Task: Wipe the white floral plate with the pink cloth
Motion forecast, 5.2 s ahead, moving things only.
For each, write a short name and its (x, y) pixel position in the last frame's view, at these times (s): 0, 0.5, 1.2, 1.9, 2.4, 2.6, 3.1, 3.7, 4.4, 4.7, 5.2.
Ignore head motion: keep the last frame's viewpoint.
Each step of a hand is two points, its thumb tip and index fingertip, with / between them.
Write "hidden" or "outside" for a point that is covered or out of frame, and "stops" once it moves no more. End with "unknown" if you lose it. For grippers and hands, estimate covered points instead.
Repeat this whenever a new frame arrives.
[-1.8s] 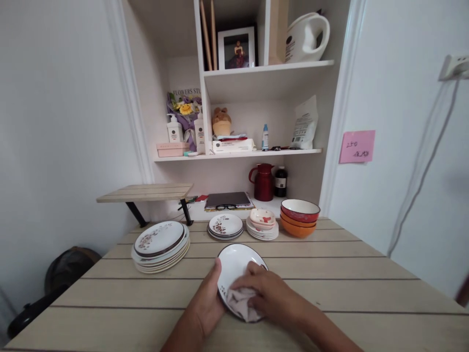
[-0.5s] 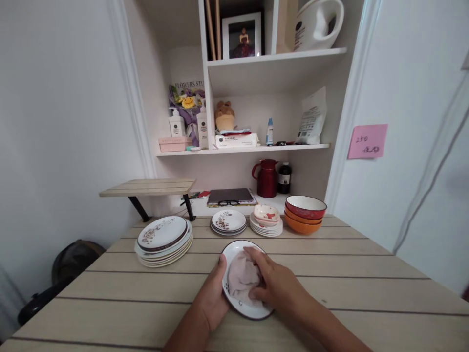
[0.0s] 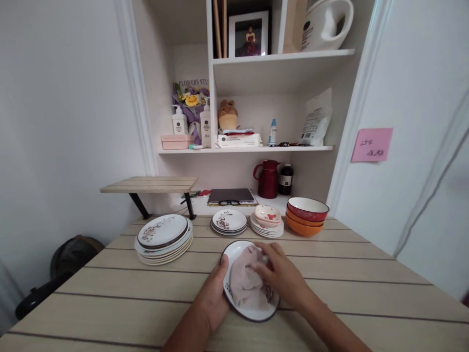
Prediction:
pink cloth: (247, 280) (248, 282) (248, 285) (240, 272) (253, 283) (236, 286) (250, 269) (251, 267) (260, 294) (236, 265) (253, 298)
right hand: (257, 265)/(254, 245) (257, 283)/(253, 254) (263, 278)/(253, 270) (244, 293)/(241, 272) (265, 286)/(262, 293) (253, 293)/(246, 296) (271, 283)/(265, 287) (262, 289)/(252, 246) (277, 297)/(267, 297) (244, 275)/(236, 268) (267, 304)/(261, 298)

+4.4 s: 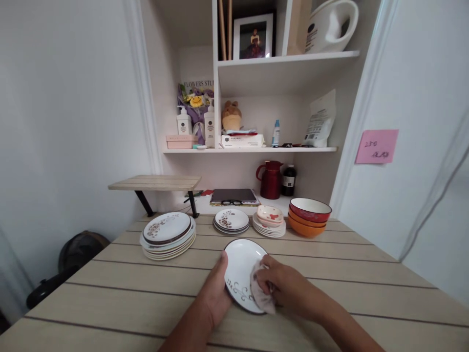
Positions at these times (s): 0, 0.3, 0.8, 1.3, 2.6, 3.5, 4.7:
white floral plate: (248, 277) (250, 278) (250, 276) (252, 278) (259, 285) (252, 280) (256, 282)
pink cloth: (262, 290) (238, 262) (255, 294) (256, 270) (255, 247) (249, 260) (258, 255)
right hand: (278, 294)/(268, 294) (246, 272)/(238, 265) (269, 301)/(262, 294) (265, 275)/(263, 272) (258, 254)/(261, 248) (257, 271)/(255, 243) (271, 261)/(262, 251)

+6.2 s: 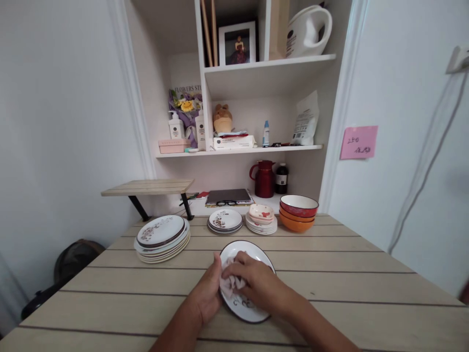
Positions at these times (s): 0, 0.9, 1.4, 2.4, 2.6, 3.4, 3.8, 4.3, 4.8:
white floral plate: (247, 281) (246, 280) (246, 279) (246, 278) (242, 276) stops
pink cloth: (232, 279) (235, 253) (246, 259) (253, 273) (247, 288) (239, 278) (238, 255) (227, 265) (257, 283)
right hand: (243, 292)/(223, 280) (243, 267)/(232, 250) (258, 270)/(246, 257) (263, 278)/(250, 261) (258, 292)/(243, 273) (253, 289)/(237, 269) (249, 267)/(235, 248) (241, 276)/(226, 260) (272, 293)/(253, 281)

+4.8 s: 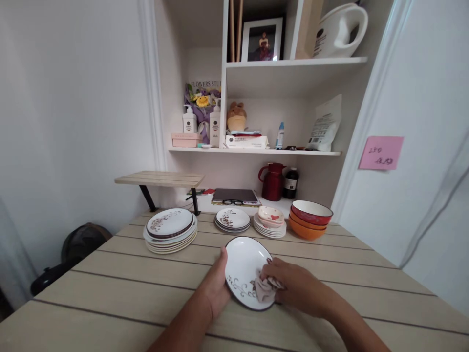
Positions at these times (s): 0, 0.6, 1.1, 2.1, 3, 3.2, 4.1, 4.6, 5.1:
pink cloth: (266, 285) (262, 279) (243, 248) (247, 266) (231, 251) (233, 268) (262, 264) (235, 250) (252, 276)
left hand: (227, 249)/(248, 252) (228, 248)/(249, 251) (232, 250)/(246, 246) (229, 249)/(240, 246) (227, 248)/(238, 245) (224, 247)/(244, 249) (227, 248)/(241, 246) (229, 248)/(244, 248) (224, 247)/(244, 249)
right hand: (282, 296)/(262, 282) (272, 287)/(259, 273) (250, 257)/(242, 239) (256, 276)/(246, 258) (235, 257)/(233, 247) (234, 276)/(229, 264) (274, 276)/(263, 261) (239, 261)/(233, 240) (265, 285)/(246, 267)

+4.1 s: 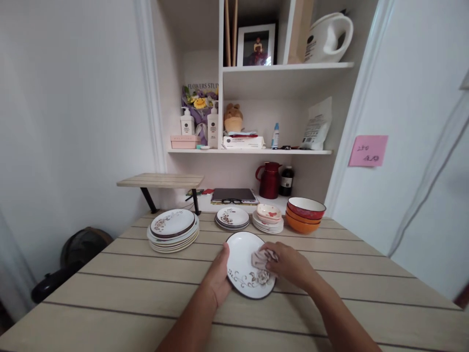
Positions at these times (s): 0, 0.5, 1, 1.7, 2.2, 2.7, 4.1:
pink cloth: (262, 258) (237, 246) (253, 270) (250, 273) (249, 261) (252, 264) (246, 259)
right hand: (274, 269)/(263, 256) (241, 256)/(235, 237) (266, 277)/(248, 262) (264, 279)/(242, 273) (264, 270)/(243, 248) (257, 257)/(249, 243) (259, 274)/(242, 249)

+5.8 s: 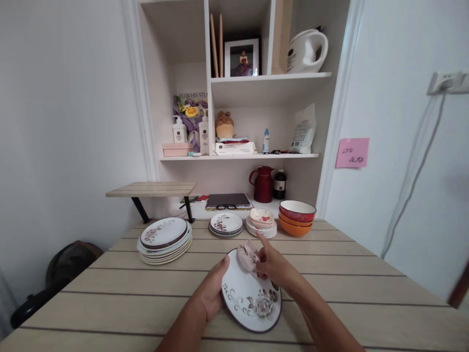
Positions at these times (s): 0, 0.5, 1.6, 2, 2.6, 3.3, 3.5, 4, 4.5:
white floral plate: (251, 289) (250, 289) (243, 279) (246, 280) (243, 276) (244, 278) (246, 283) (240, 271) (243, 275)
pink cloth: (248, 257) (245, 260) (247, 282) (240, 248) (232, 273) (234, 279) (237, 251) (239, 286) (252, 266)
left hand: (231, 258)/(243, 257) (231, 257)/(242, 255) (224, 254)/(238, 254) (223, 252)/(240, 254) (221, 251)/(239, 253) (222, 251)/(240, 253) (224, 253)/(239, 251) (219, 251)/(235, 250) (220, 252)/(237, 252)
right hand: (257, 267)/(251, 239) (259, 269)/(249, 258) (262, 290)/(251, 280) (249, 260)/(237, 240) (246, 285)/(226, 265) (244, 288)/(225, 271) (245, 261)/(233, 247) (254, 288)/(236, 284) (260, 273)/(248, 263)

